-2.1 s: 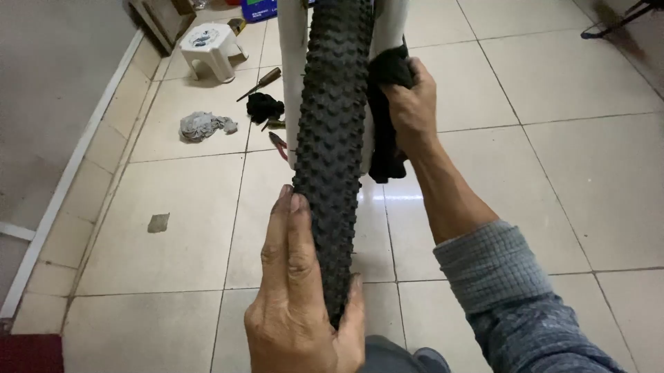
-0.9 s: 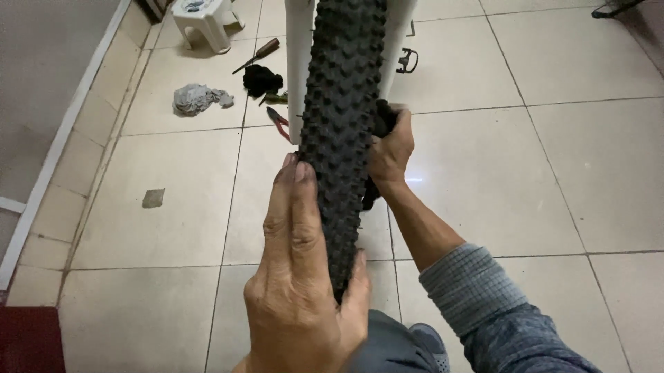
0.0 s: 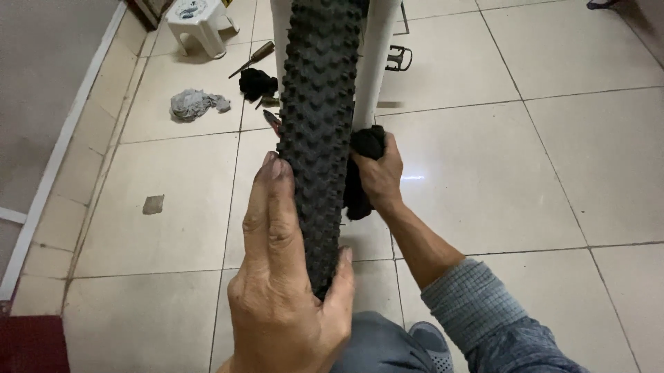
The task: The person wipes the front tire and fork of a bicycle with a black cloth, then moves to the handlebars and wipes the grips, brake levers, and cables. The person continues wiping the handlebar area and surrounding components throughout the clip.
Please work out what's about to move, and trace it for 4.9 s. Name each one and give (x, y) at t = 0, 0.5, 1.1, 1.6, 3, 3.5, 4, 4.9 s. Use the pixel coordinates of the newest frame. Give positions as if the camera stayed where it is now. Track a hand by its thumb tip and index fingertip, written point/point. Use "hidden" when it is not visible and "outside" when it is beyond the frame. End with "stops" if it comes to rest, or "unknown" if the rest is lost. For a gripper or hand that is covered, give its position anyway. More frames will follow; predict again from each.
black cloth: (361, 161) (365, 168) (373, 59) (350, 77) outside outside outside outside
mountain bicycle with white fork: (324, 78) (316, 63) (293, 36) (290, 45) outside outside outside outside
left hand: (346, 248)/(277, 173) (273, 248)/(186, 140) (140, 141)/(68, 82) (141, 128)/(67, 78) (146, 136)/(49, 88) (149, 133)/(56, 90) (153, 132)/(60, 88) (166, 181)/(48, 116)
right hand: (349, 147)/(366, 139) (372, 144)/(368, 132) (381, 28)/(374, 20) (349, 68)/(355, 28) outside outside outside outside

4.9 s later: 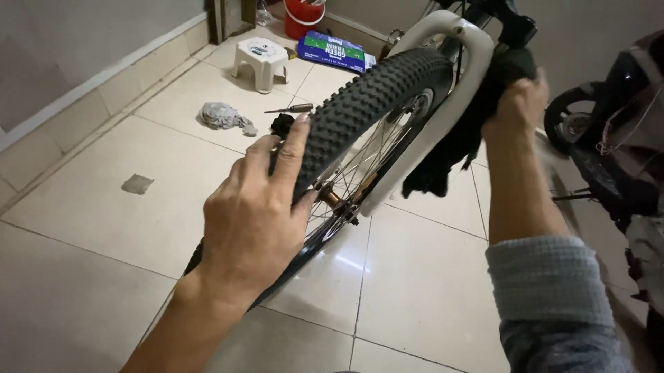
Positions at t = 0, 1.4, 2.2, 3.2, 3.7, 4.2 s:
black cloth: (475, 116) (343, 336) (411, 229) (379, 200) (441, 153) (448, 121)
mountain bicycle with white fork: (431, 78) (420, 129) (463, 93) (437, 105) (452, 90) (456, 78)
left hand: (315, 192)/(300, 117) (282, 158)/(268, 117) (303, 176)/(258, 115) (304, 184)/(256, 132) (306, 188)/(258, 137) (304, 189)/(257, 138)
right hand: (485, 85)/(488, 65) (358, 330)/(344, 311) (434, 229)/(427, 210) (393, 198)/(399, 187) (477, 121)/(486, 111) (464, 101)/(491, 76)

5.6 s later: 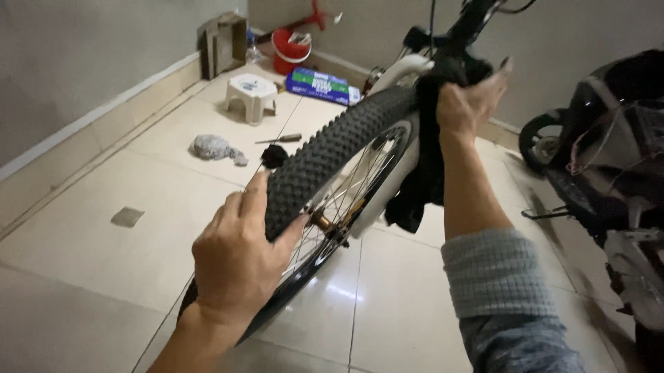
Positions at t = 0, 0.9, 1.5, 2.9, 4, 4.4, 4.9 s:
black cloth: (428, 140) (449, 123) (455, 132) (595, 108) (652, 112) outside outside
mountain bicycle with white fork: (415, 98) (439, 80) (446, 80) (446, 69) (433, 71) (439, 68) (439, 51)
left hand: (305, 217)/(262, 171) (309, 225)/(263, 178) (313, 225)/(264, 181) (318, 232)/(274, 185) (330, 232)/(284, 188) (331, 232)/(284, 185) unknown
right hand: (446, 80)/(510, 58) (471, 84)/(477, 82) (481, 116)/(473, 98) outside outside outside outside

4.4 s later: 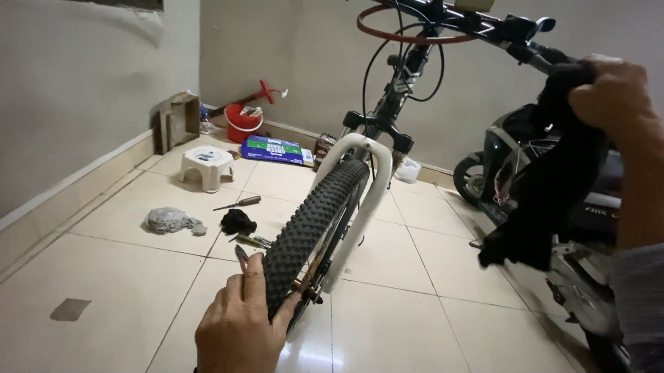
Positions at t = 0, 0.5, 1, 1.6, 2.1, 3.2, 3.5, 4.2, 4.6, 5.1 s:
black cloth: (545, 171) (545, 170) (606, 136) (609, 132) (601, 110) (617, 103) (614, 99) (617, 97) (610, 105) (648, 28)
mountain bicycle with white fork: (368, 145) (366, 135) (388, 105) (426, 61) (425, 42) (457, 19) (455, 19) (445, 32) (438, 37) outside
right hand: (577, 95)/(576, 80) (595, 106)/(573, 99) (635, 98)/(627, 92) (640, 105)/(609, 95) (633, 98)/(596, 84) (637, 108)/(603, 89) (638, 105)/(603, 86) (639, 102)/(604, 82) (650, 97)/(626, 101) (627, 19)/(627, 27)

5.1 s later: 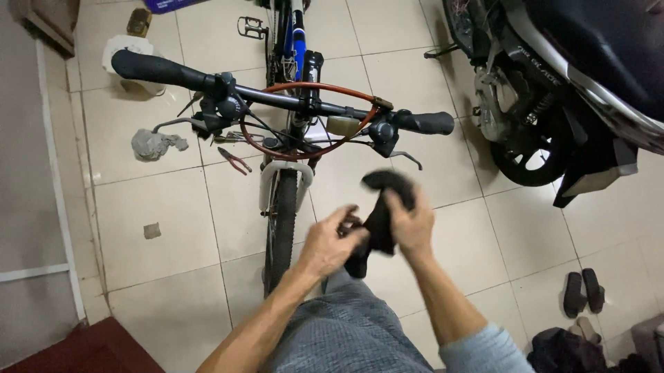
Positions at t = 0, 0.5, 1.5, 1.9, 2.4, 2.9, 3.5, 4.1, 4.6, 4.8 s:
black cloth: (380, 220) (390, 168) (386, 172) (391, 144) (392, 147) (396, 146) (368, 169) (371, 170) (363, 180) (331, 173)
mountain bicycle with white fork: (301, 112) (310, 115) (306, 110) (303, 112) (305, 111) (306, 113) (297, 111) (292, 111) (283, 105) (289, 107)
left hand: (366, 233)/(359, 208) (348, 152)/(338, 100) (341, 139)/(337, 104) (338, 139)/(335, 103) (340, 139)/(335, 105) (343, 140)/(335, 105) (341, 139)/(335, 105) (347, 139)/(337, 101) (225, 131)/(179, 105) (225, 136)/(192, 119)
right hand: (388, 188)/(396, 177) (394, 130)/(403, 118) (395, 141)/(403, 131) (393, 108)/(403, 86) (392, 118)/(392, 96) (407, 117)/(409, 97) (369, 126)/(368, 110) (372, 143)/(372, 129) (369, 142)/(375, 126) (337, 160)/(343, 144)

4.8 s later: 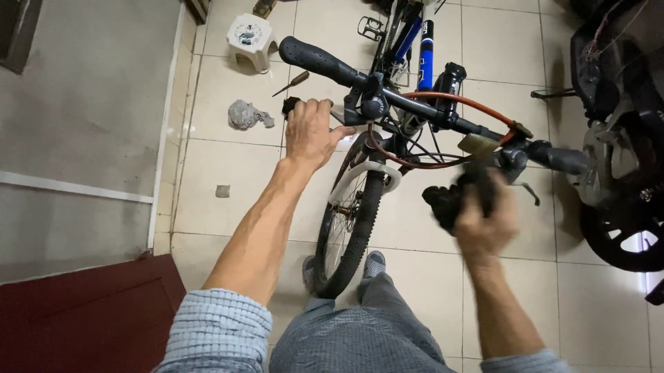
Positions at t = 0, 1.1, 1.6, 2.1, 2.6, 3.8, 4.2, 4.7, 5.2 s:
black cloth: (456, 197) (382, 160) (372, 156) (368, 152) (370, 148) (346, 154) (348, 145) (356, 171) (345, 170)
left hand: (354, 132)/(329, 108) (367, 144)/(341, 128) (358, 139)/(337, 124) (358, 141)/(334, 129) (358, 141)/(334, 130) (339, 134)/(340, 124) (339, 135)/(338, 126) stops
right hand: (467, 186)/(482, 172) (385, 128)/(391, 115) (382, 129)/(388, 116) (379, 121)/(385, 114) (382, 114)/(389, 108) (360, 149)/(358, 135) (364, 112)/(357, 108) (364, 118)/(357, 112) (360, 117)/(354, 109)

